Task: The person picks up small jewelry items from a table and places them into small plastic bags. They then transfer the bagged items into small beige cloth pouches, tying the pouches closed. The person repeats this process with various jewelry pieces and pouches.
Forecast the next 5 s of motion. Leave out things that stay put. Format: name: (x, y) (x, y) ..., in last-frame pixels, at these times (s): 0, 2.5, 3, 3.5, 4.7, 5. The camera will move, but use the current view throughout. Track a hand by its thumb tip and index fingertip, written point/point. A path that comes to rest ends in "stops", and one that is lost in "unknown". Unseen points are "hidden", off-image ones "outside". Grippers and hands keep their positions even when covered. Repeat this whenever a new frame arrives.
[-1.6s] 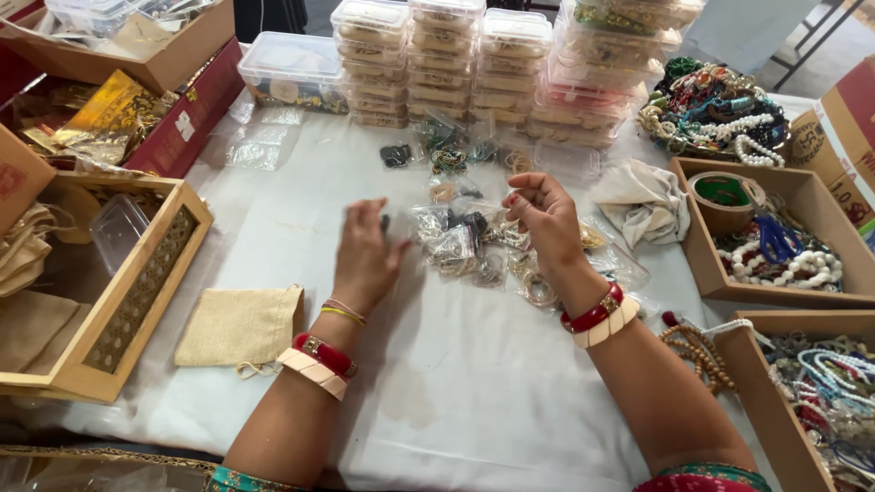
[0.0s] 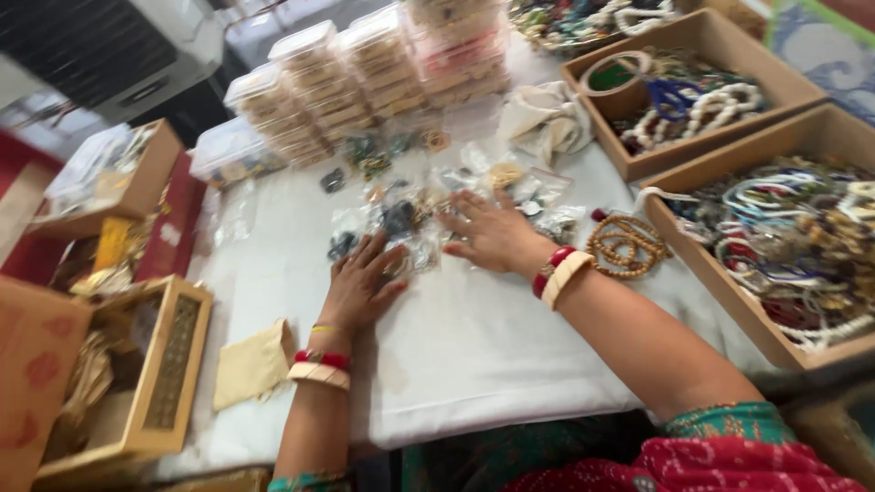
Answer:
bunch of beige cloth pouches: (87, 376) (87, 376) (87, 376) (93, 375) (75, 420) (113, 386)
left hand: (403, 285)/(399, 248) outside (112, 396)/(98, 394) (104, 403)/(104, 401) (57, 407)/(43, 401) (68, 396)/(66, 390)

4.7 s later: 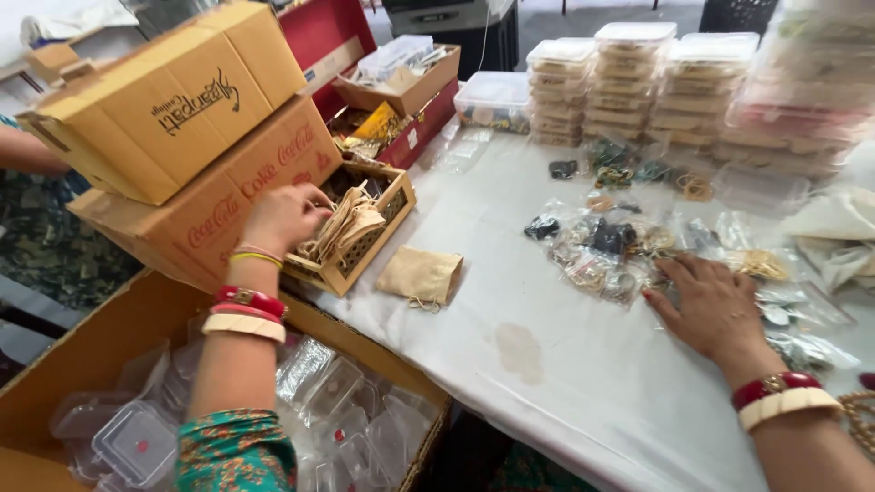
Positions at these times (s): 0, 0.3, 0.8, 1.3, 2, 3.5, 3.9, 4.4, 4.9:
beige drawstring pouch: hidden (345, 203) (499, 180) (621, 269) (607, 272) (632, 279) (635, 273) (635, 250) (637, 252)
bunch of beige cloth pouches: (344, 224) (375, 218) stops
left hand: (327, 209)/(320, 201) (326, 207)/(326, 203) (492, 159)/(488, 153) (620, 272)/(611, 258) (644, 287)/(632, 294) (637, 248)/(627, 238) (621, 241)/(638, 243) (609, 222)/(623, 207) (598, 216)/(601, 223)
right hand: (649, 293)/(663, 257) (656, 295)/(669, 261) (646, 289)/(659, 258) (701, 269)/(696, 252) (699, 274)/(714, 270) (665, 284)/(664, 242) (681, 266)/(691, 221) (684, 257)/(701, 224) (712, 239)/(709, 231)

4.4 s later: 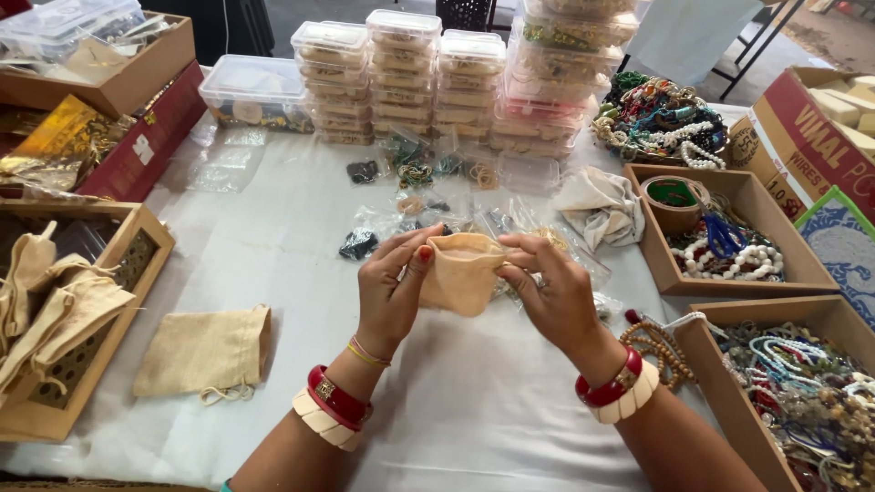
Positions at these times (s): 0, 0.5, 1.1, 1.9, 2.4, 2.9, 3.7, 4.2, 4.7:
beige drawstring pouch: (461, 273) (461, 272) (479, 284) (264, 223) (274, 229) stops
beige drawstring pouch: (204, 353) (204, 353) (204, 353) (204, 353) (204, 353) (399, 289) (469, 295) (469, 295) (473, 316)
small plastic bag of pale jewelry: hidden hidden hidden hidden hidden hidden hidden (534, 286) (481, 260)
left hand: (428, 247)/(437, 227) (412, 239)/(414, 244) (474, 331)/(471, 246) (244, 219)/(214, 203) (272, 305)/(224, 262) (395, 247)/(380, 218) (444, 287)/(459, 281) (444, 294)/(464, 275) (454, 300)/(462, 269)
right hand: (502, 268)/(510, 234) (520, 246)/(516, 239) (517, 255)/(511, 249) (492, 270)/(483, 258) (477, 286)/(470, 274) (473, 290)/(468, 279) (520, 264)/(521, 259) (546, 300)/(554, 282) (488, 274)/(507, 271)

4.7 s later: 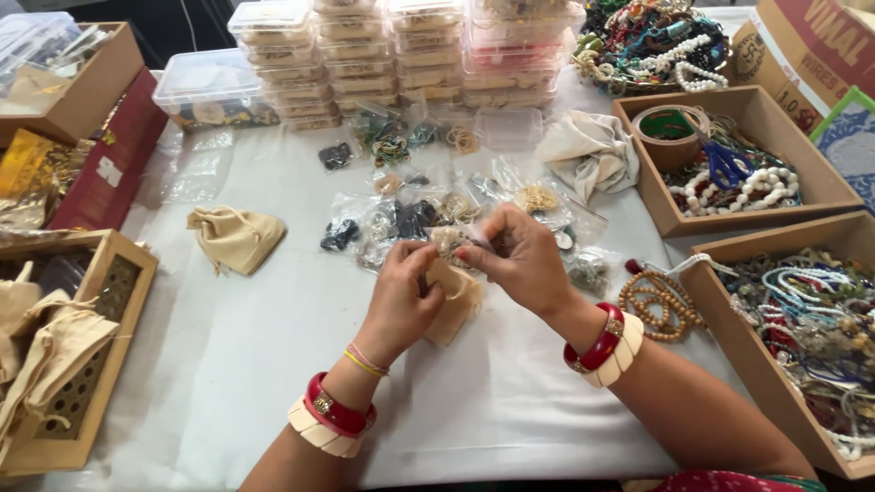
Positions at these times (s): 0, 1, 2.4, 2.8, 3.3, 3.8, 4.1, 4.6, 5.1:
beige drawstring pouch: (453, 301) (443, 271) (448, 244) (233, 228) (202, 244) (200, 253) stops
beige drawstring pouch: hidden hidden hidden hidden hidden hidden (15, 296) (345, 182) (414, 266)
small plastic bag of pale jewelry: (454, 241) (440, 253) hidden hidden hidden hidden hidden hidden hidden
left hand: (435, 284)/(439, 251) (416, 262)/(429, 230) (438, 254)/(425, 223) (216, 220)/(210, 208) (191, 249)/(163, 241) (60, 263)/(17, 261) (15, 306)/outside (351, 210)/(346, 208) (446, 277)/(453, 261)
right hand: (463, 255)/(483, 248) (456, 287)/(442, 270) (480, 239)/(466, 235) (477, 245)/(472, 215) (473, 257)/(464, 226) (472, 258)/(463, 229) (474, 257)/(465, 228) (476, 244)/(471, 220) (528, 207)/(522, 201)

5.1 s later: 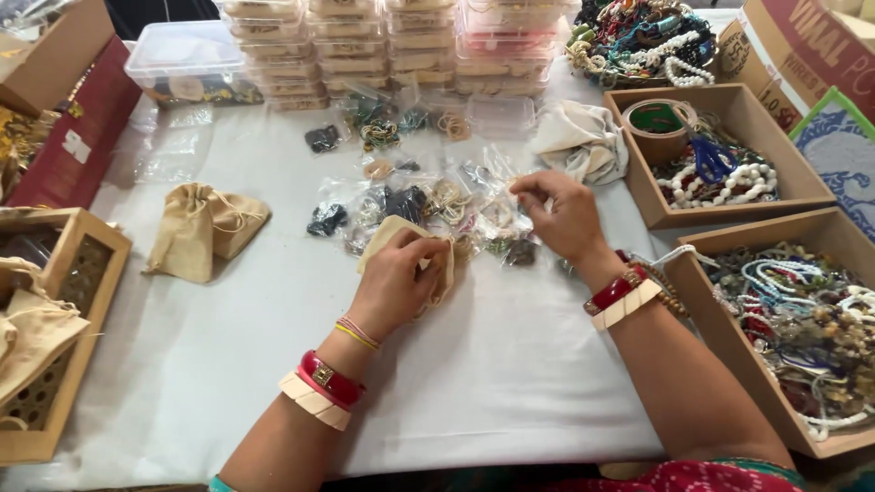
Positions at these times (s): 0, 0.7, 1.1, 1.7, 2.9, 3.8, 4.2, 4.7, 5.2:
beige drawstring pouch: (406, 253) (410, 256) (424, 259) (376, 267) (445, 255) (412, 248) (432, 240) (165, 173) (144, 187)
small clear jewelry packet: (514, 195) (469, 223) (440, 243) (439, 251) hidden hidden hidden hidden hidden
left hand: (438, 264)/(446, 248) (437, 254)/(434, 230) (429, 248)/(427, 229) (430, 246)/(425, 225) (427, 252)/(429, 224) (335, 222)/(332, 224) (433, 258)/(399, 192) (184, 174)/(162, 176) (142, 214)/(137, 192)
right hand: (523, 195)/(517, 188) (466, 241)/(459, 200) (459, 254)/(456, 233) (436, 287)/(440, 235) (470, 241)/(472, 209) (520, 199)/(513, 200) (496, 226)/(487, 227) (478, 242)/(471, 234) (470, 255)/(462, 244)

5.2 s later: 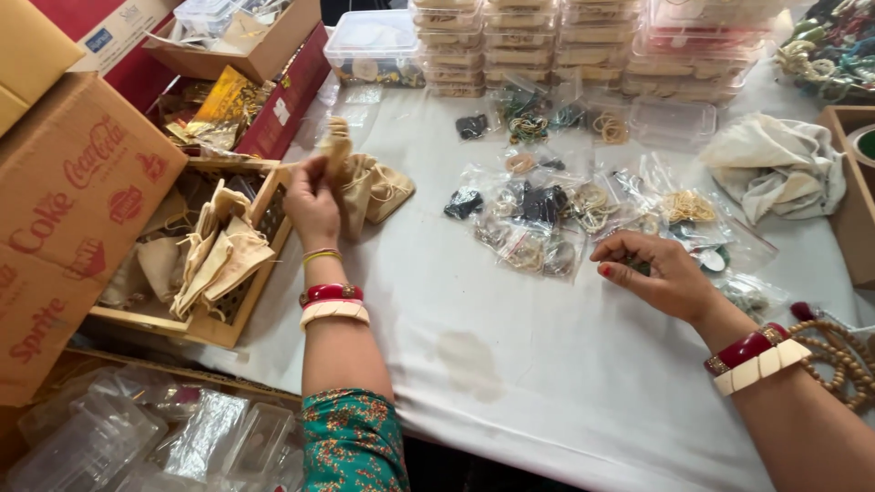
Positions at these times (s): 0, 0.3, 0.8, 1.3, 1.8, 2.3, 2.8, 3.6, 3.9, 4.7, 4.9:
beige drawstring pouch: (334, 156) (342, 161) (362, 163) stops
beige drawstring pouch: hidden hidden (241, 199) (470, 148) (589, 268) (585, 276) (581, 274) (572, 256) (506, 184) (536, 224) (538, 223)
left hand: (323, 177)/(324, 158) (329, 175)/(327, 160) (263, 202)/(232, 200) (455, 182)/(451, 176) (595, 282)/(587, 229) (592, 268)/(601, 245) (573, 255)/(568, 264) (540, 242)/(559, 234) (505, 203)/(506, 181) (552, 249)/(563, 227) (552, 248)/(565, 226)
right hand: (603, 272)/(597, 260) (601, 274)/(595, 262) (601, 277)/(599, 266) (595, 277)/(595, 267) (611, 260)/(617, 242) (607, 265)/(615, 247) (600, 273)/(608, 266) (691, 225)/(695, 216) (643, 247)/(674, 212) (684, 233)/(680, 181) (706, 216)/(690, 180)

